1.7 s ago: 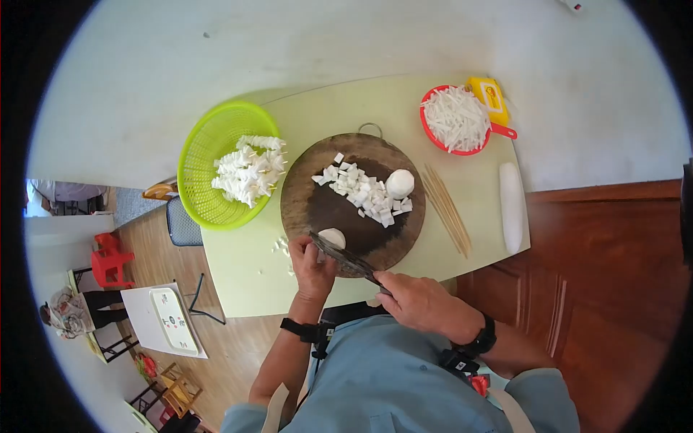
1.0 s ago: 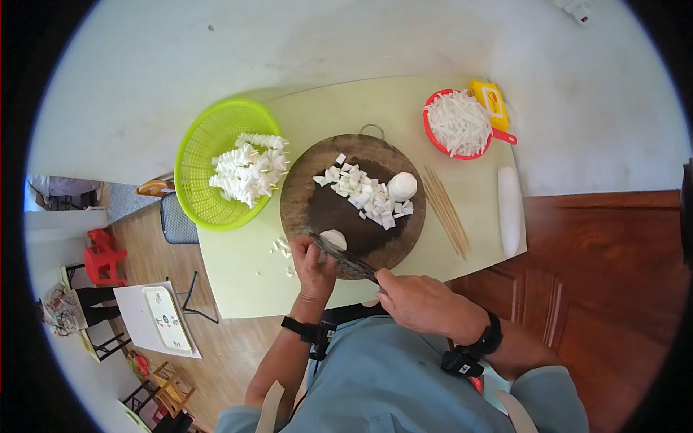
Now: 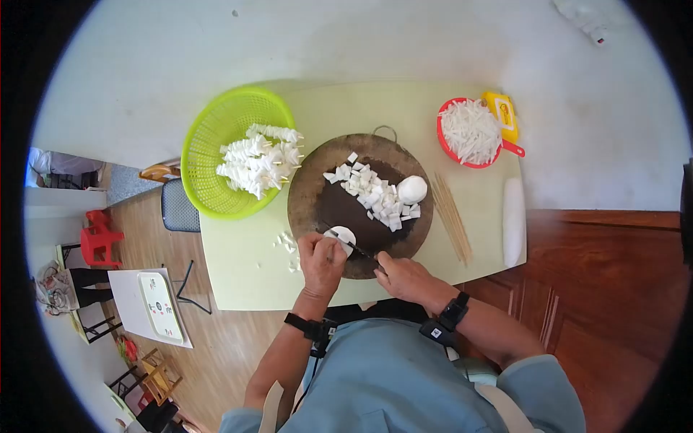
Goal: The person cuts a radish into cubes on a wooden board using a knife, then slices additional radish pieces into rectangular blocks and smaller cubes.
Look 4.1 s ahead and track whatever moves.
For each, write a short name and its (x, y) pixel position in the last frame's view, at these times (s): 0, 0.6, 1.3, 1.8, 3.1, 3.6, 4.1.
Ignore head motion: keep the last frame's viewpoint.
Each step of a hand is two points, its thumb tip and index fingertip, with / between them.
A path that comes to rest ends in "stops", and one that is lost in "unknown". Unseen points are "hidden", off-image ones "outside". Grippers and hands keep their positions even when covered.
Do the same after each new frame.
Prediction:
kitchen cleaver: (357, 249) (358, 263) (351, 275) (351, 272) (348, 253) (367, 227) (408, 244)
white radish chunk: (340, 240) (336, 249) (336, 252) (336, 250) (330, 253) (334, 254) (337, 265)
left hand: (337, 245)/(334, 240) (330, 256)/(326, 249) (325, 260)/(322, 252) (325, 259)/(321, 250) (329, 252)/(321, 245) (351, 258)/(325, 233) (352, 258)/(323, 250)
right hand: (377, 272)/(384, 264) (387, 300)/(394, 288) (382, 312)/(392, 301) (382, 310)/(391, 300) (368, 277)/(373, 252) (383, 265)/(389, 237) (416, 283)/(419, 270)

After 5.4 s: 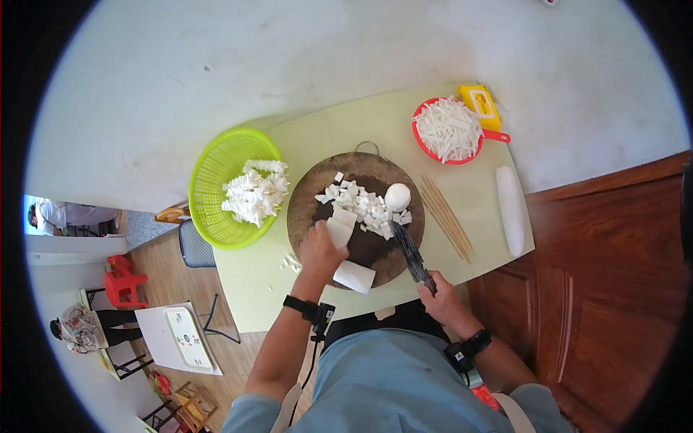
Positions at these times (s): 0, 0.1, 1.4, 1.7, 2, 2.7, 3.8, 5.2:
kitchen cleaver: (409, 251) (409, 250) (404, 254) (401, 255) (408, 256) (387, 255) (353, 268) (357, 263)
white radish chunk: (354, 276) (354, 276) (354, 276) (354, 276) (354, 276) (340, 261) stops
thin radish slab: (344, 219) (344, 219) (341, 177) (346, 179) stops
thick radish slab: (337, 232) (330, 232) (333, 179) (331, 179) (326, 183) stops
left hand: (343, 249)/(325, 227) (339, 248)/(317, 225) (326, 192)/(324, 170) (337, 202)/(332, 170) (357, 271)/(346, 241) (361, 275)/(341, 257) (354, 272)/(344, 261) (354, 276)/(344, 266)
right hand: (419, 288)/(421, 279) (418, 288)/(421, 278) (414, 291)/(417, 281) (413, 293)/(416, 282) (418, 292)/(420, 282) (405, 283)/(404, 267) (388, 282)/(383, 267) (391, 274)/(387, 261)

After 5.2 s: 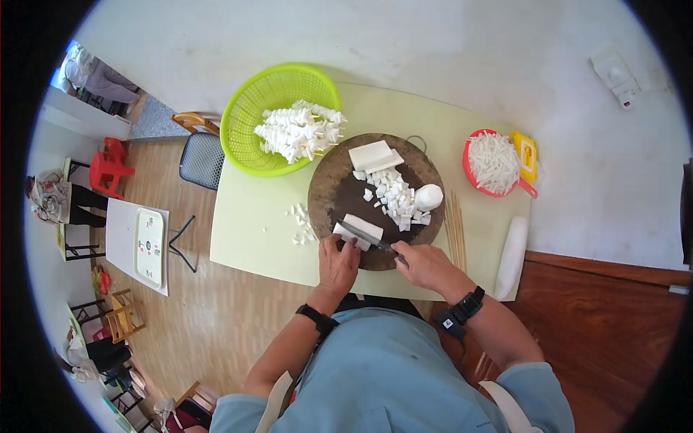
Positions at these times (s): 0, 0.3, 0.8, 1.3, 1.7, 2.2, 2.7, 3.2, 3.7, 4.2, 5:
white radish chunk: (357, 232) (355, 233) (353, 236) (347, 237) (348, 236) (350, 236) (349, 235) (349, 236) stops
white radish strip: hidden hidden hidden hidden hidden hidden hidden (357, 228) (365, 215) stops

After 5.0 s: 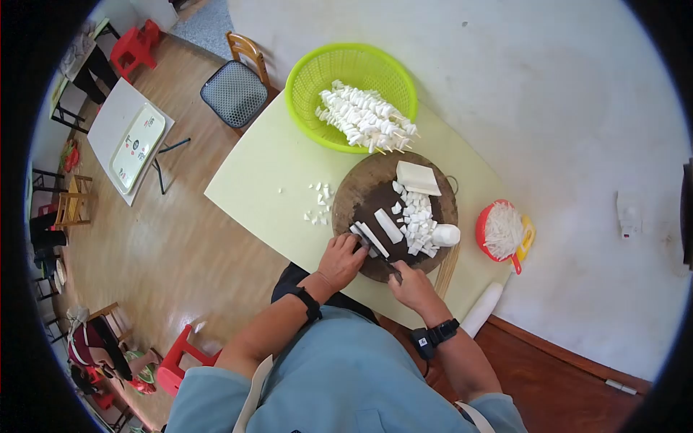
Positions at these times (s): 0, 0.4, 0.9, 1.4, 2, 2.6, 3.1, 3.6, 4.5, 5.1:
kitchen cleaver: (378, 253) (389, 245) (419, 254) (420, 268) (417, 268) (417, 270) (415, 273) (407, 269) (402, 260) (396, 282)
white radish chunk: (363, 241) (366, 241) (374, 248) (372, 248) (372, 249) (377, 249) (377, 249) (379, 250) (381, 245) (372, 245)
white radish strip: (372, 239) (377, 233) (383, 238) (380, 243) (380, 243) (385, 244) (385, 244) (386, 245) (382, 238) (376, 238)
left hand: (361, 258)/(368, 247) (362, 257)/(367, 244) (375, 235)/(375, 230) (373, 234)/(376, 233) (364, 246)/(380, 237) (381, 227)/(392, 219) (376, 226)/(385, 222) (373, 249)/(391, 228) (372, 252)/(380, 228) (361, 241)/(351, 244)
right hand: (392, 277)/(394, 267) (401, 277)/(403, 266) (419, 290)/(423, 286) (417, 302)/(420, 298) (413, 301)/(417, 296) (412, 304)/(416, 300) (410, 305)/(414, 300) (401, 301)/(405, 296) (395, 295)/(400, 290) (392, 315)/(398, 310)

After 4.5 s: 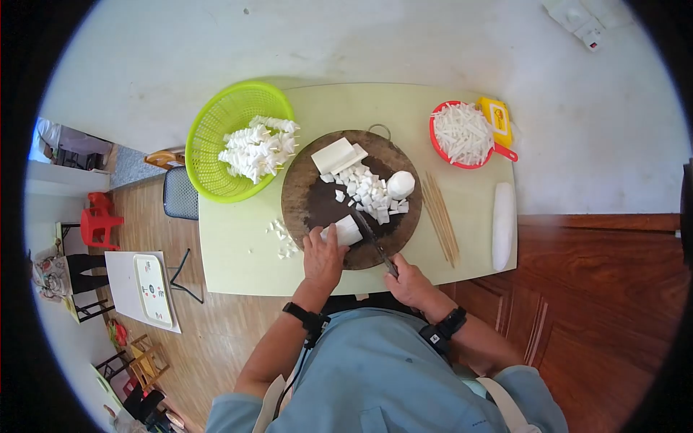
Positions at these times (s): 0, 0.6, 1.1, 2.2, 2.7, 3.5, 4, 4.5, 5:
kitchen cleaver: (372, 238) (383, 259) (404, 257) (450, 242) (392, 244) (369, 234) (362, 243) (359, 236) (362, 244)
white radish chunk: (346, 237) (344, 241) (366, 242) (408, 215) stops
left hand: (344, 248)/(333, 225) (330, 246)/(325, 253) (353, 250)/(350, 256) (402, 231)/(392, 226) (341, 241)/(338, 230) (345, 242)/(341, 228) stops
right hand: (385, 274)/(391, 265) (398, 292)/(403, 282) (419, 291)/(423, 280) (452, 282)/(456, 274) (406, 280)/(408, 265) (385, 265)/(388, 249) (384, 276)/(387, 259) (381, 262)/(388, 253) (389, 275)/(393, 263)

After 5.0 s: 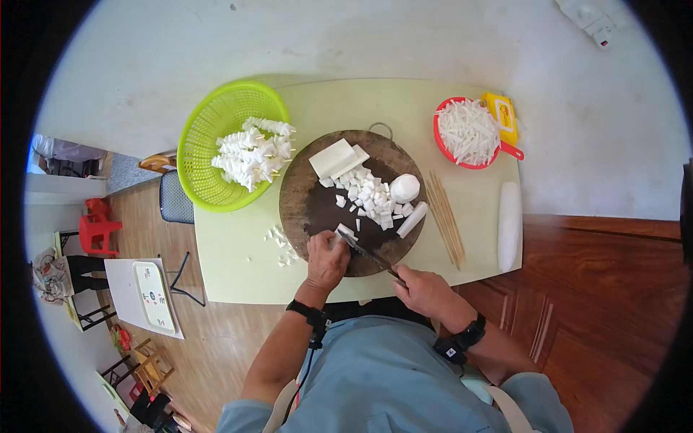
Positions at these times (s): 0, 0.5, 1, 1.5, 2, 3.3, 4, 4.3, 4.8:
kitchen cleaver: (366, 252) (361, 247) (370, 258) (363, 248) (366, 258) (360, 255) (370, 236) (369, 247) (362, 238)
right hand: (395, 284)/(398, 272) (385, 271)/(391, 262) (395, 291)/(401, 281) (381, 272)/(388, 264) (389, 288)/(394, 279) (376, 278)/(386, 270) (387, 270)/(396, 260) (388, 278)/(398, 270) (380, 269)/(390, 261)

